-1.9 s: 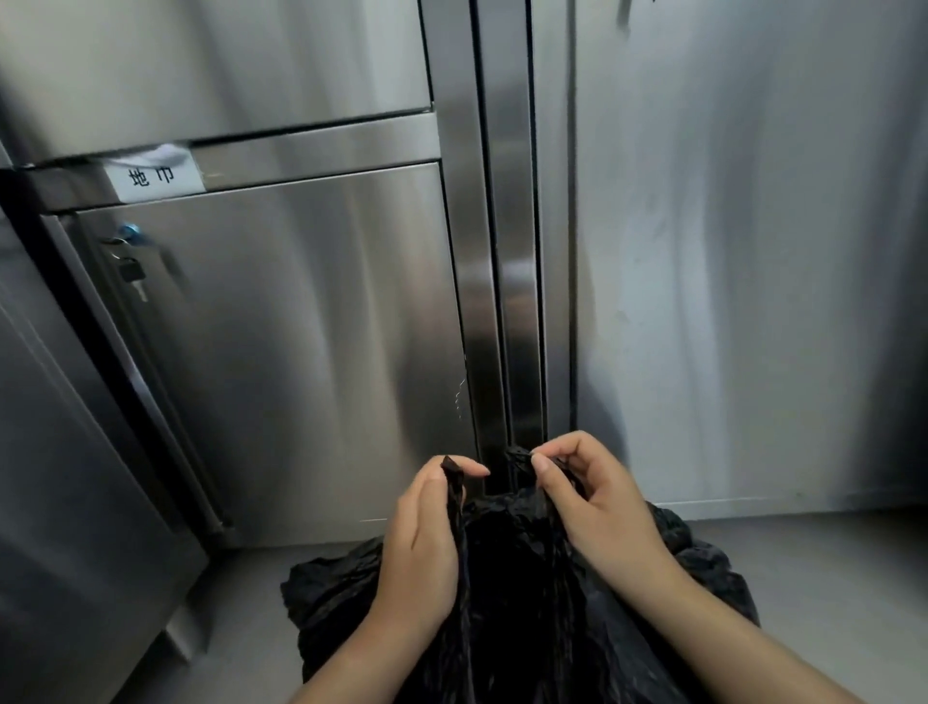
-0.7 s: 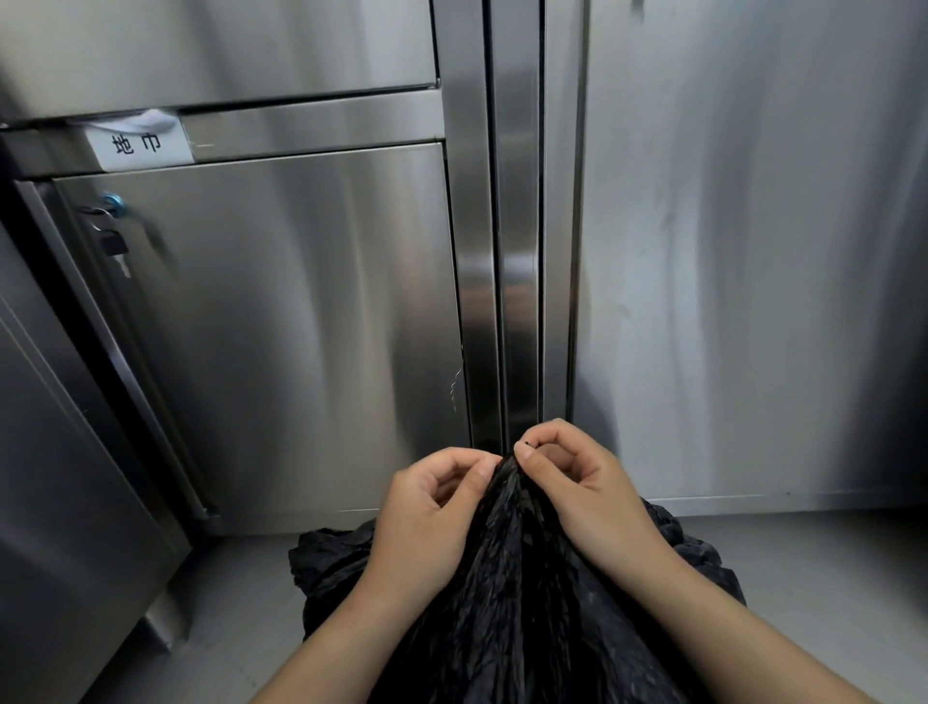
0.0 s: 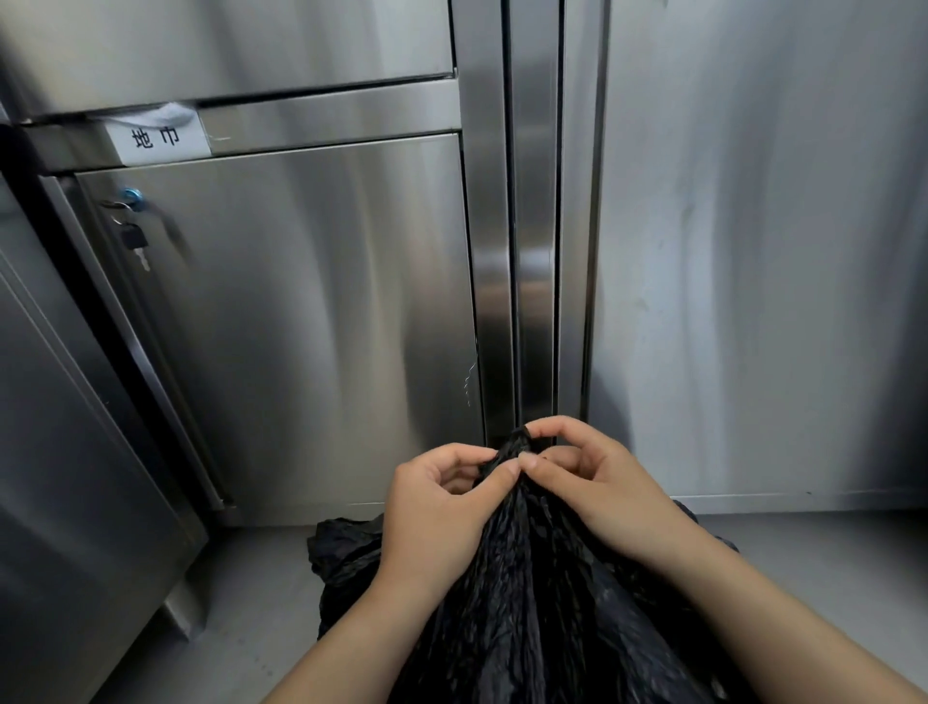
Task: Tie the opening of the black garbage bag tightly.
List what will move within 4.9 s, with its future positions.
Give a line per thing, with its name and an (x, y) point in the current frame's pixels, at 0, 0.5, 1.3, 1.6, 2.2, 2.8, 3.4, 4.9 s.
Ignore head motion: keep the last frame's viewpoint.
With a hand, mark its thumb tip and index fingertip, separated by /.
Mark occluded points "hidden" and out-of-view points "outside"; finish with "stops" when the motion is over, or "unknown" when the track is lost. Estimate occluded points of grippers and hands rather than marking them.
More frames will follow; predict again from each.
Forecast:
black plastic garbage bag: (529, 595) (523, 595) (529, 615) (531, 611) (540, 612) (537, 611) (536, 638) (537, 654)
left hand: (521, 463)/(506, 453) (495, 448)/(482, 447) (511, 489)/(503, 463) (518, 477)/(510, 453) (522, 462)/(525, 451) (512, 460)/(518, 447) (509, 472)/(517, 458) (422, 476)/(425, 480)
right hand: (516, 462)/(514, 443) (523, 497)/(507, 435) (508, 482)/(510, 482) (516, 466)/(520, 450) (540, 440)/(536, 436) (511, 465)/(504, 440) (521, 450)/(529, 446) (580, 461)/(591, 477)

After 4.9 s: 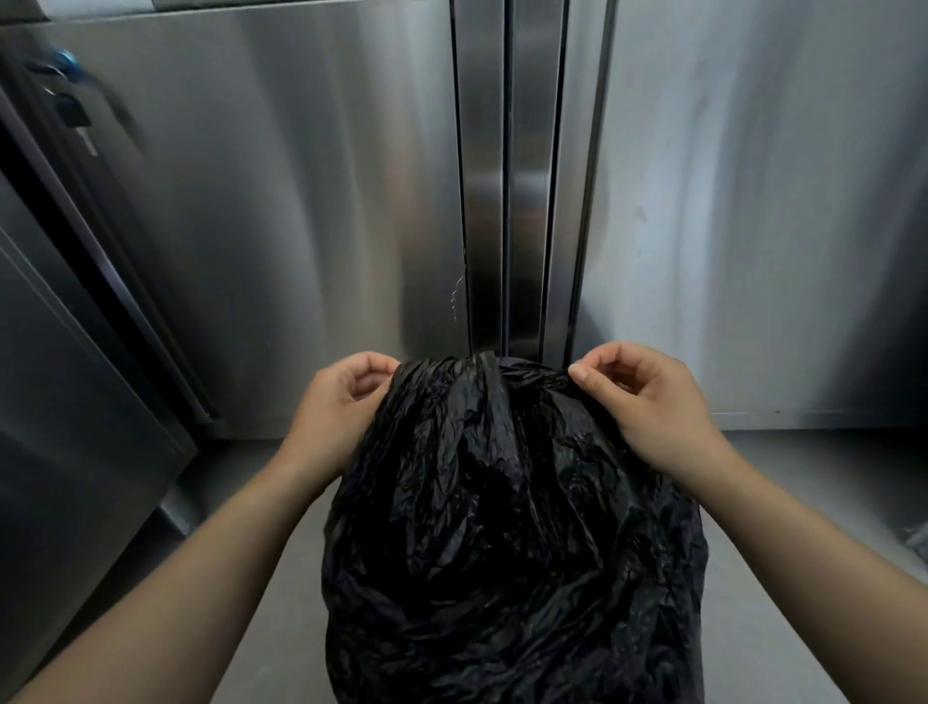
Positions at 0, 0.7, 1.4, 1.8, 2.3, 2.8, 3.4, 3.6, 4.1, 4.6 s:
black plastic garbage bag: (515, 537) (514, 539) (542, 563) (538, 555) (542, 556) (535, 561) (545, 568) stops
left hand: (406, 381)/(409, 383) (397, 315)/(407, 314) (447, 382)/(462, 392) (454, 376)/(467, 393) (466, 403)/(476, 420) (436, 410)/(442, 426) (474, 397)/(478, 419) (477, 437)/(480, 453) (526, 449)/(507, 439) (553, 507)/(560, 483)
right hand: (565, 367)/(575, 380) (551, 327)/(562, 340) (492, 437)/(483, 438) (497, 420)/(488, 421) (548, 376)/(529, 368) (566, 379)/(536, 370) (509, 392)/(479, 397) (508, 422)/(498, 444) (559, 354)/(528, 391) (605, 321)/(566, 342)

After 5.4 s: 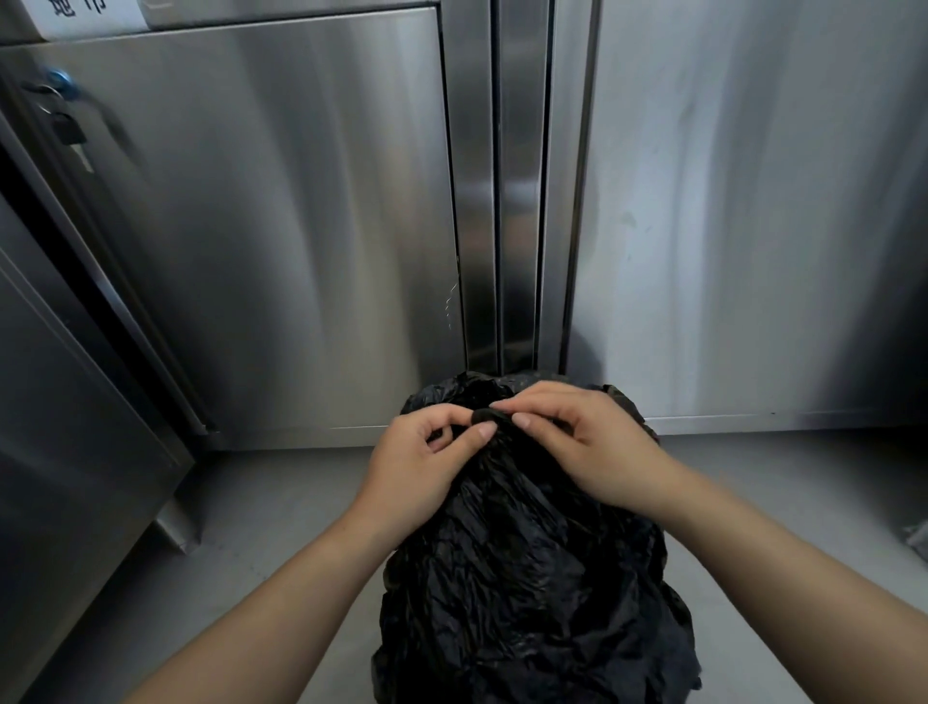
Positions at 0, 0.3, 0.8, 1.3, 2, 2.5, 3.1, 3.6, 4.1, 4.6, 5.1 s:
black plastic garbage bag: (531, 552) (529, 549) (532, 552) (525, 560) (528, 589) (511, 590) (505, 565) (507, 545) (517, 536) (526, 565) (526, 622)
left hand: (491, 421)/(491, 428) (487, 425)/(488, 432) (465, 426)/(453, 419) (474, 432)/(451, 434) (419, 405)/(422, 418) (370, 491)/(378, 478) (358, 449)/(361, 466) (359, 354)/(398, 371) (380, 341)/(412, 363) (452, 426)/(456, 439) (384, 477)/(382, 504)
right hand: (513, 418)/(490, 409) (484, 429)/(467, 438) (483, 425)/(471, 434) (499, 397)/(465, 401) (568, 364)/(541, 394) (553, 357)/(521, 381) (570, 341)/(532, 366) (549, 336)/(513, 365) (587, 328)/(551, 354) (580, 352)/(548, 381) (601, 413)/(586, 443)

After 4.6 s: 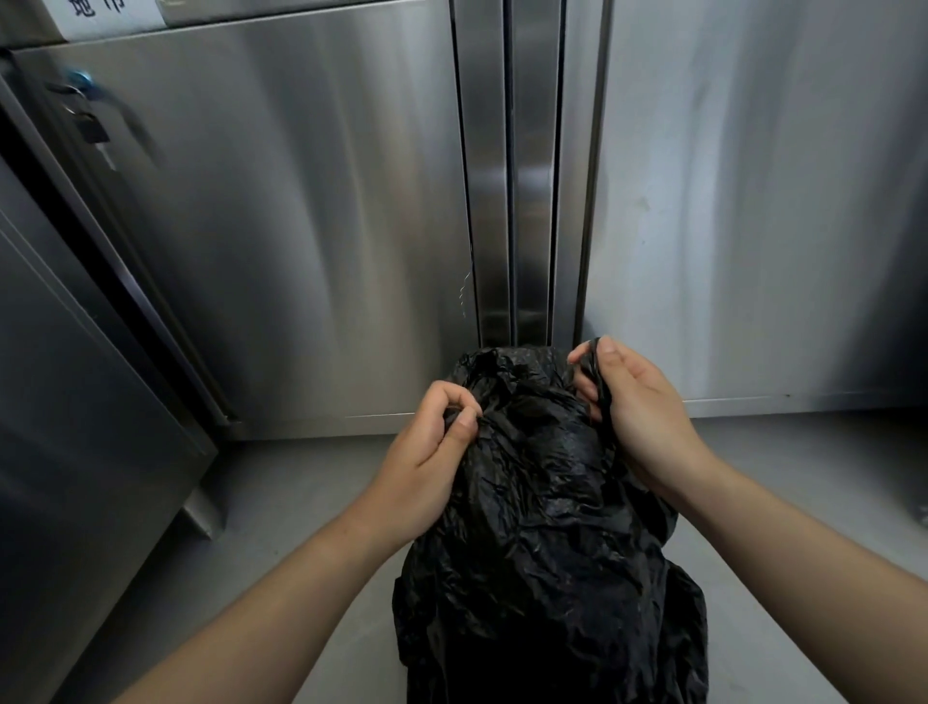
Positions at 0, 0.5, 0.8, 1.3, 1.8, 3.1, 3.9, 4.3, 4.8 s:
black plastic garbage bag: (548, 540) (547, 595) (555, 583) (556, 624) (552, 617) (555, 611) (545, 640) (544, 647) (546, 619)
left hand: (473, 409)/(477, 422) (406, 460)/(406, 486) (417, 390)/(423, 414) (443, 499)/(435, 527) (398, 495)/(392, 522) (473, 508)/(486, 507) (514, 572)/(514, 544) (507, 601)/(508, 548) (500, 544)/(514, 507)
right hand: (596, 335)/(565, 364) (616, 396)/(602, 424) (600, 355)/(573, 384) (621, 433)/(612, 463) (662, 427)/(652, 455) (553, 493)/(541, 485) (544, 534)/(540, 527) (538, 537)/(529, 526) (477, 615)/(498, 486)

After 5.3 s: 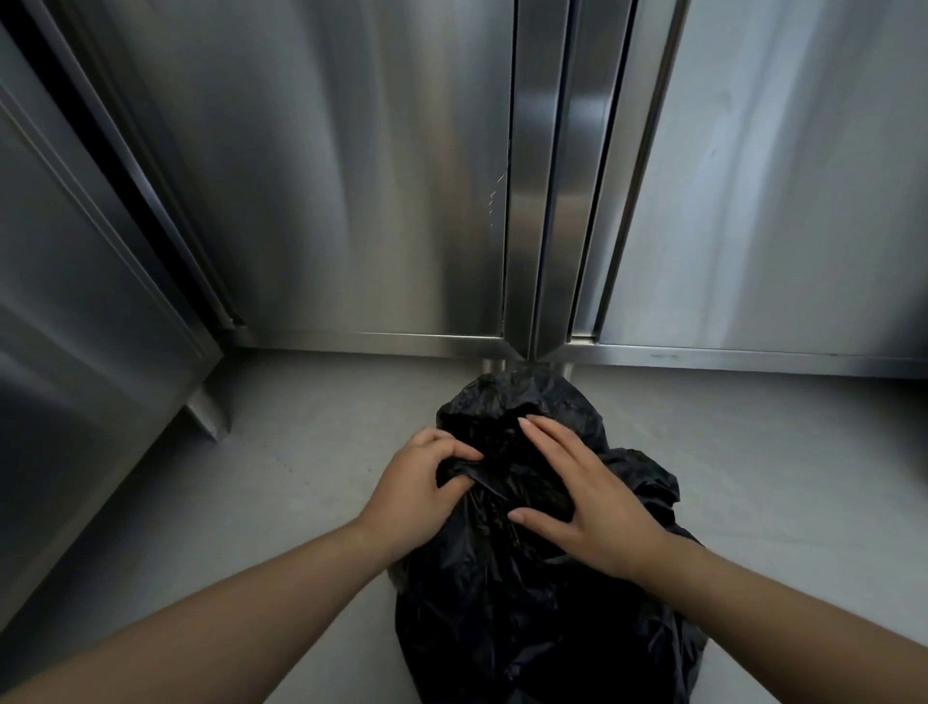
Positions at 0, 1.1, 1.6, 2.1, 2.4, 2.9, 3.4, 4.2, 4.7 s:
black plastic garbage bag: (539, 552) (550, 561) (540, 554) (526, 562) (531, 567) (523, 563) (497, 432) hidden hidden
left hand: (473, 474)/(486, 453) (479, 528)/(486, 482) (481, 487)/(495, 450) (451, 490)/(454, 467) (452, 502)/(456, 470) (442, 454)/(444, 428) (294, 173)/(320, 211) unknown
right hand: (507, 513)/(518, 411) (490, 578)/(492, 457) (471, 532)/(479, 430) (462, 524)/(454, 446) (442, 599)/(448, 461) (465, 514)/(461, 430) (453, 351)/(482, 247) unknown

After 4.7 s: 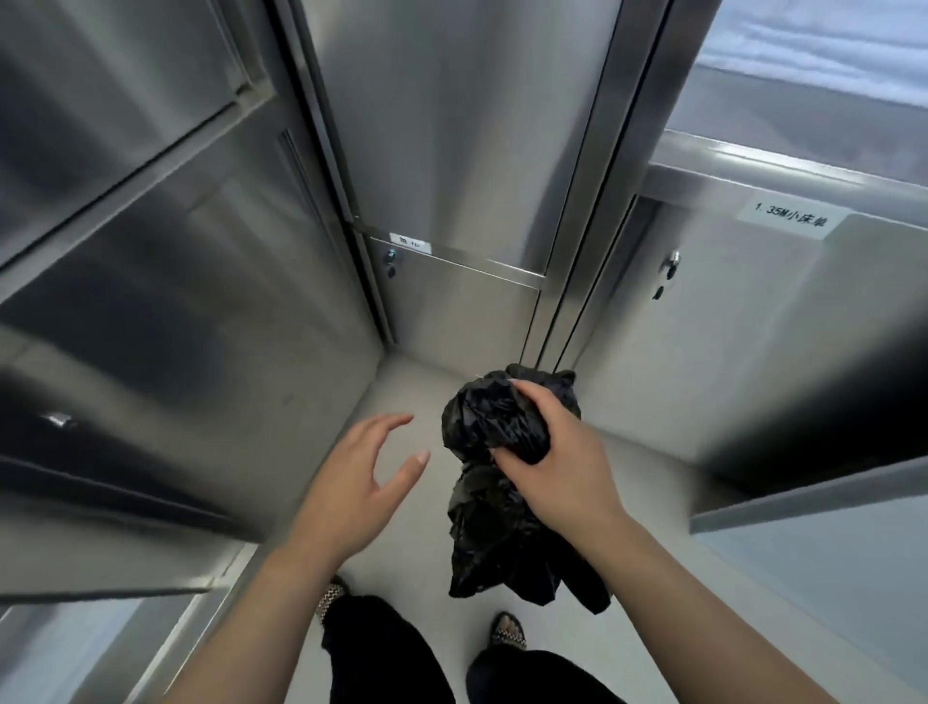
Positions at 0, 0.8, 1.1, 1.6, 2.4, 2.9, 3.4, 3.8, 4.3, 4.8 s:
black plastic garbage bag: (515, 486) outside outside hidden hidden hidden hidden hidden hidden hidden
left hand: (426, 453)/(416, 415) outside unknown
right hand: (489, 448)/(504, 381) outside outside unknown

